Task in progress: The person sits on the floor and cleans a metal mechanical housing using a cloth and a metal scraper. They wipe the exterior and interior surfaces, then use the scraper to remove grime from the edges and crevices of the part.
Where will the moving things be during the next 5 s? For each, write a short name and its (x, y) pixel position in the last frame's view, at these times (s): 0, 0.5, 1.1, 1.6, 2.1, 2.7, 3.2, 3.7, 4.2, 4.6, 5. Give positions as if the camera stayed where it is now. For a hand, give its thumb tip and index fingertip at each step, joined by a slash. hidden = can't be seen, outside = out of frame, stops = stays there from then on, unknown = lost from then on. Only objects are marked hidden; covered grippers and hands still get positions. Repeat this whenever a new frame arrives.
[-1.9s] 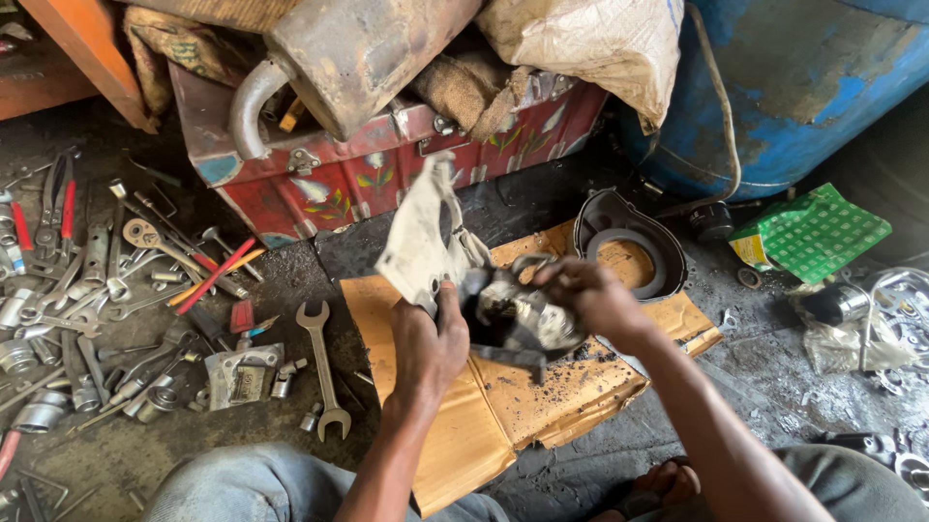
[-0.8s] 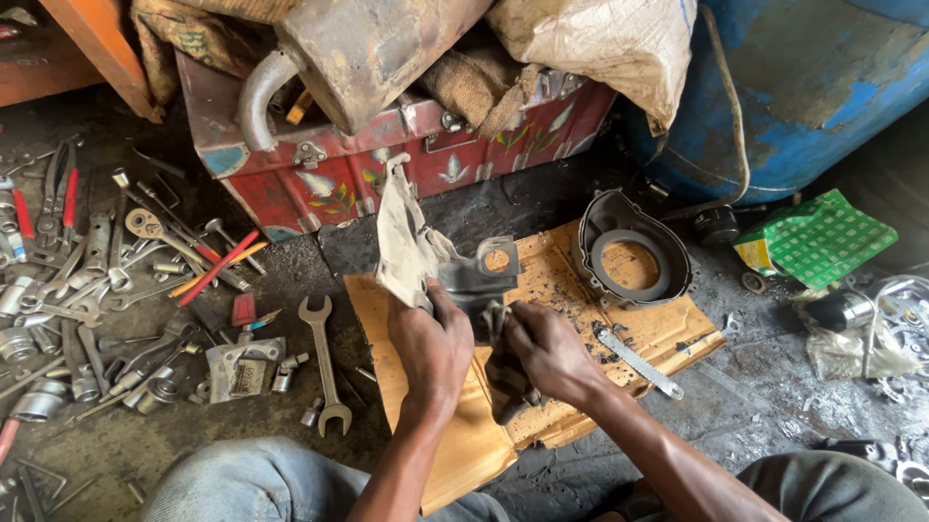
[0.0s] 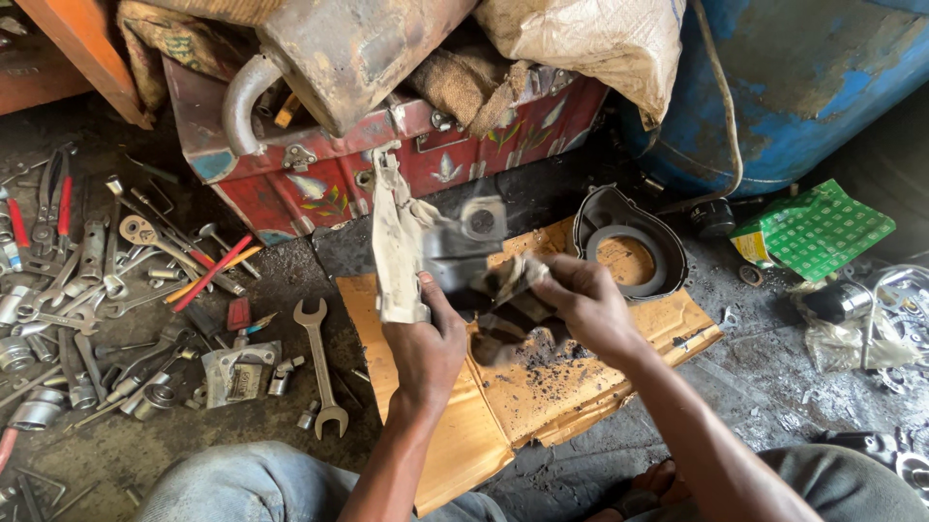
dusty beige and black engine shroud: (428, 249) (475, 266) (501, 268) (428, 258) (484, 264) (478, 266) (434, 253) (491, 274) (501, 270) (461, 273) (475, 270)
dirty striped cloth: (515, 304) (547, 404) (508, 406) (561, 290) (498, 358) (523, 276) (549, 329) (521, 294) (517, 297) (606, 305) (520, 301)
left hand: (429, 278)/(429, 267) (480, 297)/(476, 282) (486, 314)/(483, 277) (421, 272)/(421, 263) (465, 297)/(459, 271) (467, 293)/(469, 279) (417, 272)/(424, 285) (477, 301)/(480, 314) (487, 294)/(484, 283) (452, 276)/(449, 268) (464, 283)/(455, 292)
right hand: (537, 278)/(522, 273) (501, 327)/(490, 297) (511, 359)/(537, 355) (586, 276)/(572, 254) (496, 344)/(490, 314) (494, 338)/(496, 299) (553, 336)/(544, 334) (528, 316)/(544, 278) (512, 316)/(538, 291) (599, 283)/(591, 254) (523, 307)/(528, 286)

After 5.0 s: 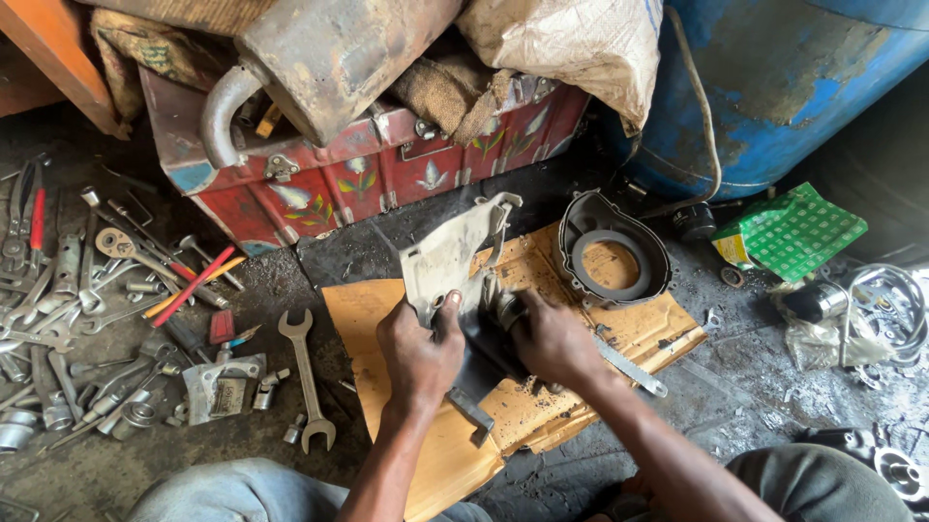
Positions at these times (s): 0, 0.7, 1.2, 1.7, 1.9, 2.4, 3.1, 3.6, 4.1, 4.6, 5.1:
dusty beige and black engine shroud: (462, 283) (466, 286) (447, 274) (375, 265) (392, 268) (448, 279) (422, 262) (459, 271) (453, 285) (453, 272) (416, 256)
dirty striped cloth: (508, 312) (599, 296) (517, 347) (597, 283) (572, 274) (522, 334) (537, 302) (533, 307) (551, 320) (525, 268) (591, 365)
left hand: (452, 296)/(443, 305) (421, 292)/(421, 285) (427, 290)/(424, 292) (360, 263)/(354, 274) (373, 268)/(362, 266) (422, 285)/(421, 298) (409, 277)/(403, 277) (436, 287)/(433, 280) (435, 291)/(433, 313) (436, 282)/(431, 286) (387, 265)/(377, 267)
right hand: (511, 318)/(516, 296) (596, 265)/(597, 241) (521, 310)/(510, 292) (623, 253)/(602, 238) (593, 270)/(570, 234) (522, 340)/(502, 318) (561, 272)/(570, 265) (520, 302)/(521, 294) (532, 328)/(549, 291) (549, 318)/(512, 278) (557, 374)/(525, 354)

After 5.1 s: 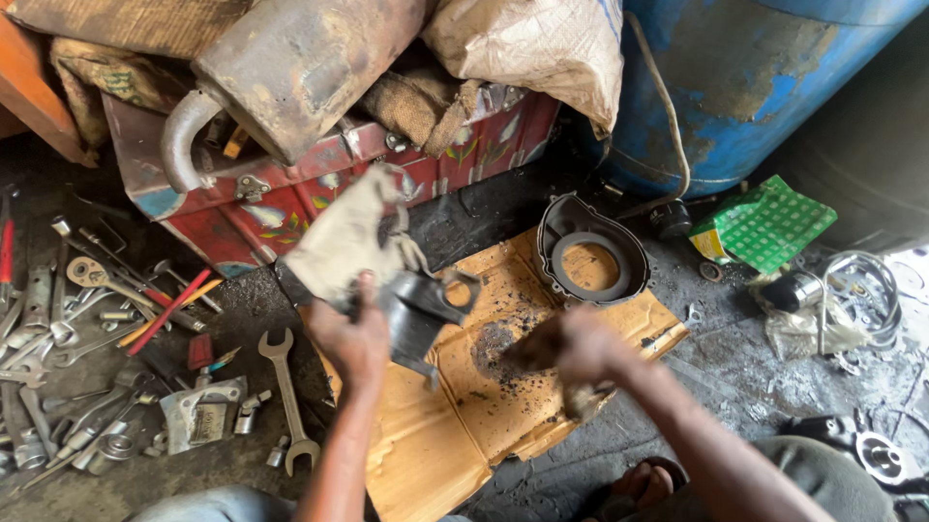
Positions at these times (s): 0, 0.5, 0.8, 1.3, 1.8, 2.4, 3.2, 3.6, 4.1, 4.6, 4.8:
dusty beige and black engine shroud: (380, 268) (469, 218) (424, 228) stops
dirty striped cloth: (559, 365) (640, 321) (636, 341) (594, 328) (598, 318) (638, 326) (673, 376) (673, 376) (673, 376) (543, 281) (540, 323)
round housing with circular opening: (592, 257) (592, 257) (592, 257) (601, 247) (546, 260) (466, 304) (452, 273) (442, 303) (424, 328) stops
flat metal scraper: (613, 373) (613, 373) (613, 373) (613, 373) (613, 373) (613, 373) (588, 352) (564, 307) (648, 334) (597, 223) (610, 231)
left hand: (366, 277)/(357, 280) (454, 245)/(494, 203) (433, 296)/(468, 233) (443, 327)/(439, 307) (453, 296)/(438, 263) (453, 317)/(444, 278) (427, 274)/(402, 260) (411, 286)/(393, 282) (390, 306)/(336, 281) (533, 330)/(523, 315) (495, 309)/(495, 325)
right hand: (536, 377)/(506, 359) (610, 301)/(625, 294) (580, 309)/(594, 300) (576, 301)/(586, 300) (594, 271)/(583, 268) (623, 276)/(616, 259) (609, 372)/(613, 366) (579, 320)/(567, 299) (658, 372)/(669, 352) (581, 268)/(571, 269) (593, 261)/(584, 262)

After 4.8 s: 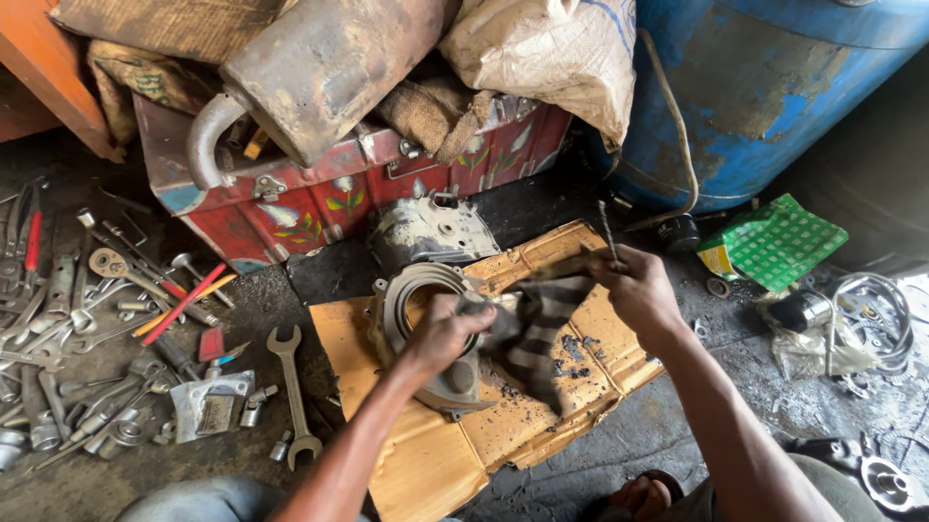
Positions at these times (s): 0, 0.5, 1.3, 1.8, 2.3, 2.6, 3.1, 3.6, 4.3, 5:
dirty striped cloth: (537, 326) (493, 331) (435, 327) (418, 324) (455, 318) (454, 281) (611, 376) (597, 361) stops
round housing with circular opening: (428, 328) (428, 328) (428, 328) (428, 328) (428, 328) (428, 328) (428, 328) (426, 335) (438, 326) (445, 343)
flat metal scraper: (608, 236) (572, 244) (563, 263) (548, 285) (533, 307) (556, 261) (609, 243) (463, 348) (460, 369) (456, 390)
left hand: (494, 312)/(494, 328) (459, 295)/(478, 312) (447, 286)/(452, 296) (447, 294)/(451, 296) (509, 325)/(513, 320) (524, 335)/(528, 323) (534, 338)/(545, 323) (403, 299)/(361, 313) (408, 278)/(378, 293) (411, 281)/(396, 309)
right hand: (592, 265)/(583, 267) (563, 270)/(555, 266) (563, 289)/(569, 256) (481, 344)/(469, 327) (507, 352)/(489, 298) (584, 292)/(567, 259) (609, 261)/(608, 230) (476, 361)/(464, 341) (474, 394)/(459, 375) (466, 412)/(434, 384)

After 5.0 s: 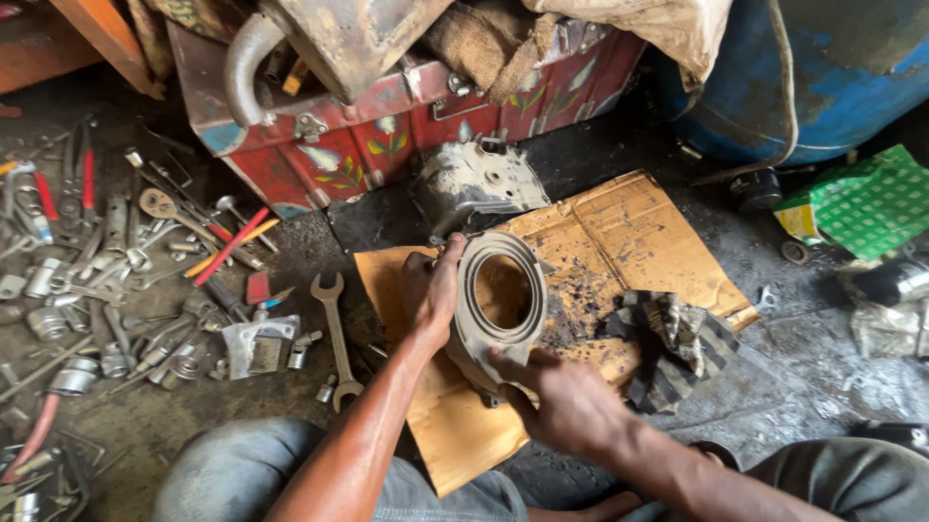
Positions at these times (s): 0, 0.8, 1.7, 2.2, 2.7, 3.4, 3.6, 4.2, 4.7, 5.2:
round housing with circular opening: (496, 304) (496, 306) (487, 303) (510, 332) (513, 331) (494, 320) (491, 320) (510, 334) stops
flat metal scraper: (508, 357) (506, 314) (510, 360) (522, 299) (518, 291) (562, 268) (543, 288) (559, 251) (548, 317) (545, 305)
left hand: (459, 235)/(439, 264) (463, 236)/(449, 256) (444, 233)/(457, 250) (476, 256)/(473, 259) (487, 250)/(451, 262) (472, 236)/(435, 237) (471, 231)/(441, 235) (518, 252)/(499, 273) (510, 250)/(489, 274) (519, 249)/(493, 271)
right hand: (513, 378)/(480, 346) (509, 343)/(503, 319) (501, 365)/(488, 362) (519, 310)/(506, 270) (521, 295)/(518, 277) (568, 280)/(571, 263) (556, 302)/(555, 282) (562, 267)/(559, 278) (541, 308)/(543, 316) (541, 299)/(544, 308)

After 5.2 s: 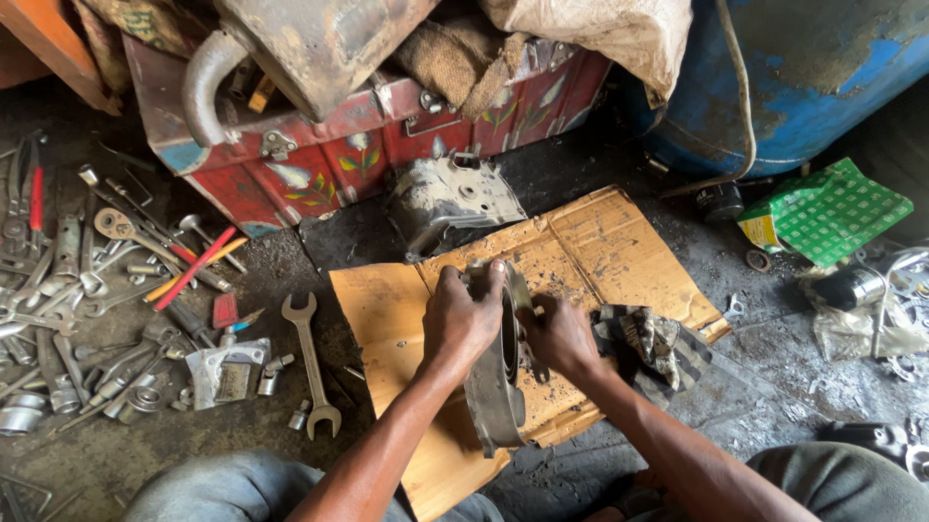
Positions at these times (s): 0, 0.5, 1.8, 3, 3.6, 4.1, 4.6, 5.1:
flat metal scraper: (528, 319) (527, 297) (526, 288) (515, 285) (528, 303) (538, 317) (543, 300) hidden
left hand: (501, 266)/(475, 288) (505, 268)/(473, 291) (507, 269)/(478, 286) (482, 263)/(467, 279) (494, 269)/(475, 289) (493, 267)/(475, 287) (513, 271)/(485, 286) (499, 275)/(482, 291)
right hand: (525, 313)/(527, 322) (528, 311)/(530, 317) (531, 301)/(527, 298) (525, 292)/(514, 276) (537, 300)/(514, 283) (540, 322)/(530, 315) (540, 307)/(531, 298) (543, 288)/(532, 286)

